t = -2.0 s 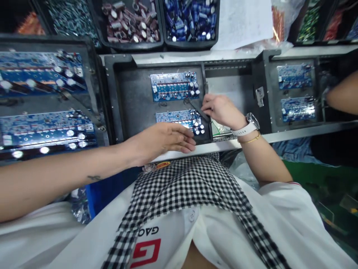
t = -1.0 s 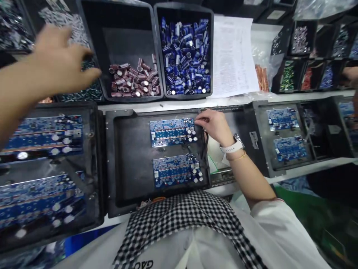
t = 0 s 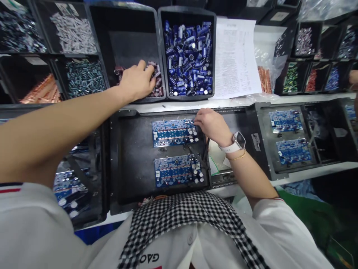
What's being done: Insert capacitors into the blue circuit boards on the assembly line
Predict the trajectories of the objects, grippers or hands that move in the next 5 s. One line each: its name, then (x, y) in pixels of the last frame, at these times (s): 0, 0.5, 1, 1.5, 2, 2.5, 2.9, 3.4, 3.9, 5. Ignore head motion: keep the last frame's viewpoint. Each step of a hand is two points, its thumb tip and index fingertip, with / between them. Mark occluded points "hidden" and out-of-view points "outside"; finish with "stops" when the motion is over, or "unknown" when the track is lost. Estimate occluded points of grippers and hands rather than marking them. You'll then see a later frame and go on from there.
handful of brown capacitors: (143, 81) (129, 67) outside (106, 225) (150, 200) (151, 191) (149, 190) (149, 185) (147, 185) (147, 183)
left hand: (159, 82)/(157, 70) (139, 62)/(140, 57) outside (105, 211)/(115, 193) (155, 193)/(155, 171) (155, 180)/(164, 169) (155, 174)/(158, 168) (152, 166)/(155, 170) (151, 167)/(154, 169) (147, 165)/(151, 166)
right hand: (193, 118)/(191, 123) (156, 112)/(156, 116) unknown

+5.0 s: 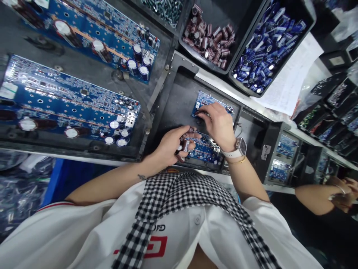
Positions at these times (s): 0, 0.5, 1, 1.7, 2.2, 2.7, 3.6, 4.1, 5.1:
black tray with two blue circuit boards: (193, 116) (193, 116) (193, 116) (193, 116) (193, 116) (193, 116) (193, 116) (193, 116) (197, 123)
handful of brown capacitors: (185, 144) (183, 139) (185, 188) (182, 187) (181, 184) (178, 179) (172, 186) hidden hidden
left hand: (191, 128)/(196, 131) (190, 125)/(193, 128) (198, 178)/(205, 183) (196, 173)/(198, 180) (193, 173)/(196, 174) (184, 173)/(190, 173) (184, 183)/(188, 183) (181, 196)/(186, 199) (171, 138)/(170, 135)
right hand: (201, 114)/(197, 113) (198, 117)/(194, 112) (211, 163)/(206, 159) (206, 165)/(203, 156) (200, 179)/(197, 167) (199, 161)/(194, 156) (186, 156)/(185, 151) (185, 156)/(185, 152) (183, 159)/(182, 159)

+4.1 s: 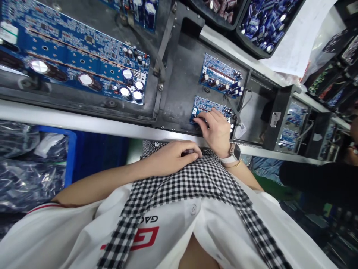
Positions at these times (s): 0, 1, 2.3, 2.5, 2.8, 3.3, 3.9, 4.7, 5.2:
black tray with two blue circuit boards: (201, 81) (203, 91) (53, 2) outside outside outside stops
black tray with two blue circuit boards: (290, 126) (290, 126) (290, 126) (290, 126) (290, 126) (301, 128) (261, 115) (214, 94) (214, 94)
left hand: (199, 154)/(203, 158) (182, 99)/(179, 100) unknown
right hand: (197, 120)/(196, 118) (194, 124)/(193, 126) (190, 34)/outside (140, 38)/outside unknown

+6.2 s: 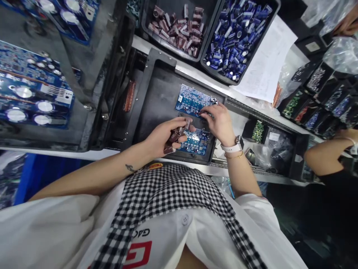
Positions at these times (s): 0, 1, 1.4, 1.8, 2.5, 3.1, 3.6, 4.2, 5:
handful of brown capacitors: (178, 135) (168, 134) (163, 136) (165, 137) (161, 136) (163, 134) (169, 182) (164, 181) (161, 177)
left hand: (188, 124)/(192, 122) (178, 121)/(184, 117) (176, 115)/(178, 114) (173, 117)/(179, 121) (173, 116)/(175, 117) (170, 116)/(169, 121) (183, 170)/(188, 179) (181, 168)/(178, 173) (172, 164)/(174, 166)
right hand: (203, 113)/(200, 112) (193, 110)/(188, 109) (190, 113)/(183, 107) (185, 107)/(180, 104) (180, 105)/(179, 103) (177, 111)/(176, 106) (196, 155)/(193, 151) (193, 153)/(189, 148) (172, 166)/(173, 158)

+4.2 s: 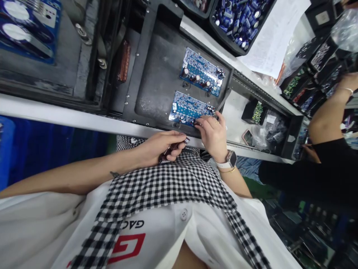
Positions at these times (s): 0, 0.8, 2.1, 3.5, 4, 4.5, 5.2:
handful of brown capacitors: (171, 150) (168, 146) (159, 147) hidden hidden hidden hidden
left hand: (188, 137)/(185, 141) (179, 132)/(181, 134) (174, 134)/(175, 135) (186, 72)/(182, 84) (262, 20)/outside (265, 12)/(269, 5) outside
right hand: (198, 125)/(194, 121) (180, 134)/(180, 127) (187, 122)/(185, 118) (172, 117)/(169, 111) (255, 38)/(257, 22) (235, 70)/(229, 66) (224, 82)/(214, 79)

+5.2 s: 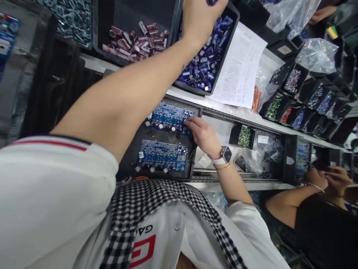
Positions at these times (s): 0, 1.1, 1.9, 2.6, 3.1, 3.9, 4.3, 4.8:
handful of blue capacitors: (210, 3) (170, 156) (174, 155) (172, 153) (171, 160) (162, 164) (156, 206) (150, 207)
left hand: outside/(220, 14) (179, 141)/(183, 145) (182, 139)/(187, 143) (180, 137)/(181, 141) (179, 145)/(184, 148) (172, 148)/(173, 150) (175, 187)/(180, 191) (174, 187)/(173, 190)
right hand: (190, 127)/(182, 124) (190, 132)/(184, 130) (194, 130)/(191, 128) (191, 128)/(190, 126) (194, 135)/(193, 132) (188, 137)/(189, 135) (185, 168)/(180, 162) (181, 167)/(178, 160)

